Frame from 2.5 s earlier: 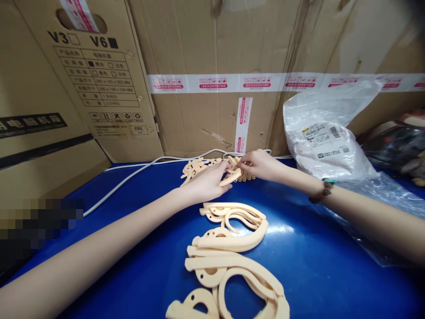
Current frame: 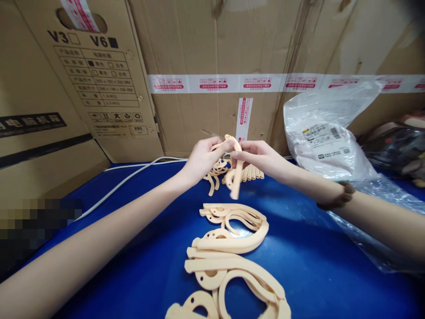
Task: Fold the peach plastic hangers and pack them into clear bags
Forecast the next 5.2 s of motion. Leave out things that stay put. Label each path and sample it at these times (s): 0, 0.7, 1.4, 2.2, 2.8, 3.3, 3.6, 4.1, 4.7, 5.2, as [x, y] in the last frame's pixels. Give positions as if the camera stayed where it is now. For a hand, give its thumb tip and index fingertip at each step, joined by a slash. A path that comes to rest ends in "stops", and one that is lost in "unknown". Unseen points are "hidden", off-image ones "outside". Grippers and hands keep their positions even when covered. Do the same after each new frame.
peach plastic folding hanger: [234, 164] [253, 169] [267, 169] [285, 177] [276, 182] [270, 183] [247, 156] [225, 139] [230, 152] [240, 149]
left hand: [236, 140]/[220, 155] [229, 141]/[217, 158] [230, 142]/[219, 158] [226, 158]/[218, 164] [205, 159]/[205, 165] [214, 159]/[212, 149] [232, 149]/[235, 162] [220, 145]/[224, 150] [231, 152]/[232, 160] [229, 152]/[226, 161]
right hand: [232, 153]/[233, 161] [237, 150]/[235, 149] [248, 152]/[239, 145] [250, 163]/[245, 166] [248, 143]/[245, 151] [249, 142]/[244, 149] [265, 119]/[266, 116] [258, 124]/[257, 121] [250, 148]/[245, 150] [245, 147]/[246, 158]

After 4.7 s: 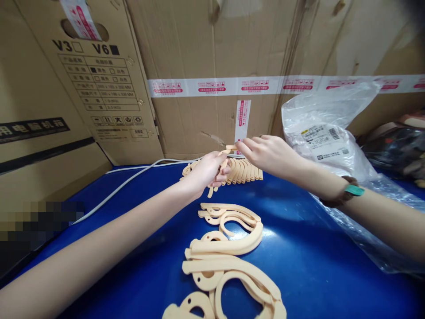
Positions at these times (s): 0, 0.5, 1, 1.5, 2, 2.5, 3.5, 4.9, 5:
peach plastic folding hanger: [227, 154] [238, 151] [244, 158] hidden hidden hidden hidden hidden hidden
peach plastic folding hanger: [232, 227] [232, 227] [232, 227] [232, 227] [232, 227] [232, 227] [237, 197] [271, 186] [269, 186]
left hand: [228, 154]/[230, 162] [226, 154]/[224, 163] [198, 162]/[195, 165] [224, 179]/[223, 167] [227, 184]/[230, 174] [227, 184]/[231, 175] [234, 160]/[235, 163] [204, 152]/[202, 155] [201, 157]/[199, 155]
right hand: [247, 150]/[243, 152] [243, 149]/[244, 160] [244, 157]/[241, 155] [244, 168]/[242, 169] [243, 169]/[240, 171] [239, 172]/[238, 172] [228, 169]/[229, 167] [241, 151]/[241, 158] [243, 148]/[242, 155]

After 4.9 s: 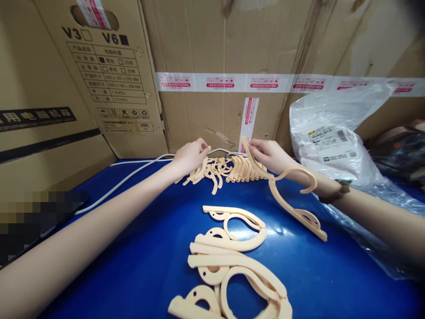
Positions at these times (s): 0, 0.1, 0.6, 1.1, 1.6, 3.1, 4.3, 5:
peach plastic folding hanger: [279, 184] [278, 184] [250, 159] [225, 154] [228, 164] [230, 154] [233, 167] [233, 164]
left hand: [210, 149]/[208, 151] [207, 153]/[205, 151] [255, 161]/[252, 172] [240, 154]/[237, 152] [244, 160]/[243, 157] [234, 155]/[232, 154] [233, 167]/[233, 165] [232, 166]/[231, 162]
right hand: [249, 148]/[248, 156] [251, 145]/[249, 153] [275, 120]/[277, 120] [256, 143]/[253, 142] [252, 150]/[249, 148] [257, 158]/[253, 156] [249, 161]/[245, 158] [251, 163]/[250, 163]

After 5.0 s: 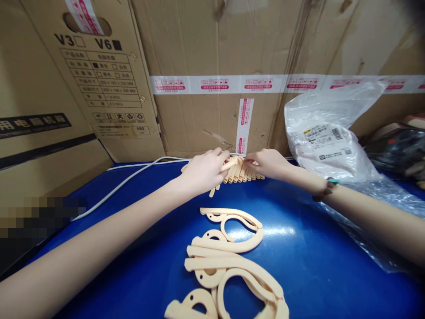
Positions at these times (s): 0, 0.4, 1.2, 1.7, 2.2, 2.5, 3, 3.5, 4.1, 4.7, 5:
peach plastic folding hanger: [229, 165] [223, 169] [277, 184] [236, 152] [222, 164] [239, 152] [253, 151] hidden hidden hidden hidden
peach plastic folding hanger: [232, 229] [232, 229] [232, 229] [232, 229] [232, 229] [232, 229] [232, 229] [232, 229] [231, 228] [230, 218] [226, 212]
left hand: [227, 167]/[226, 164] [235, 143]/[224, 159] [228, 148]/[225, 155] [223, 147]/[222, 164] [229, 150]/[232, 160] [225, 148]/[222, 155] [202, 159]/[200, 156] [223, 230]/[218, 212] [224, 221]/[219, 212] [219, 208]/[219, 205] [217, 198]/[210, 191]
right hand: [248, 163]/[246, 164] [236, 155]/[238, 168] [238, 150]/[236, 161] [262, 131]/[263, 126] [243, 154]/[245, 157] [240, 146]/[238, 160] [252, 152]/[251, 152] [254, 158]/[250, 159] [255, 168]/[249, 169] [251, 179]/[248, 174] [238, 193]/[231, 185]

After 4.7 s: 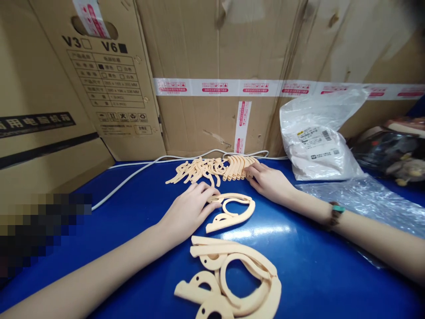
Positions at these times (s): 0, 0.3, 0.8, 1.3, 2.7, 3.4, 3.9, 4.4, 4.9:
peach plastic folding hanger: [230, 211] [227, 205] [229, 195] [237, 190] [236, 179] [243, 196] stops
left hand: [220, 202]/[220, 199] [219, 192]/[212, 186] [213, 179]/[215, 186] [214, 180]/[215, 186] [203, 170]/[198, 184] [221, 188]/[212, 200] [223, 191]/[213, 201] [203, 173]/[201, 175] [196, 168]/[188, 150]
right hand: [249, 176]/[246, 172] [237, 188]/[231, 181] [236, 184]/[233, 178] [243, 174]/[239, 172] [253, 165]/[248, 164] [235, 187]/[231, 186] [238, 189]/[234, 186] [243, 183]/[235, 181] [237, 180]/[237, 180]

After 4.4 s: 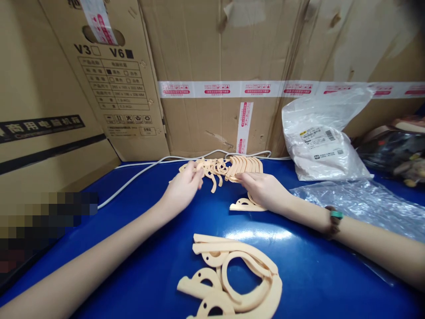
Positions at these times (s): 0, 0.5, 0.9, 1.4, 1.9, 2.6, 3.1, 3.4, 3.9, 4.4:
peach plastic folding hanger: [246, 195] [246, 194] [230, 179] [213, 184] [207, 199] [212, 195] [213, 199] [213, 199] [213, 199] [194, 187]
left hand: [205, 173]/[203, 175] [199, 168]/[190, 151] [234, 187]/[232, 179] [217, 180]/[223, 176] [219, 189]/[219, 197] [226, 194]/[212, 200] [227, 199]/[214, 204] [227, 200]/[215, 205] [226, 199]/[213, 204] [216, 174]/[207, 182]
right hand: [245, 183]/[237, 181] [239, 179]/[238, 180] [256, 178]/[259, 180] [246, 175]/[246, 175] [238, 185]/[235, 179] [263, 157]/[261, 154] [252, 161]/[252, 156] [251, 160]/[252, 157] [251, 161]/[250, 157] [231, 153]/[231, 164]

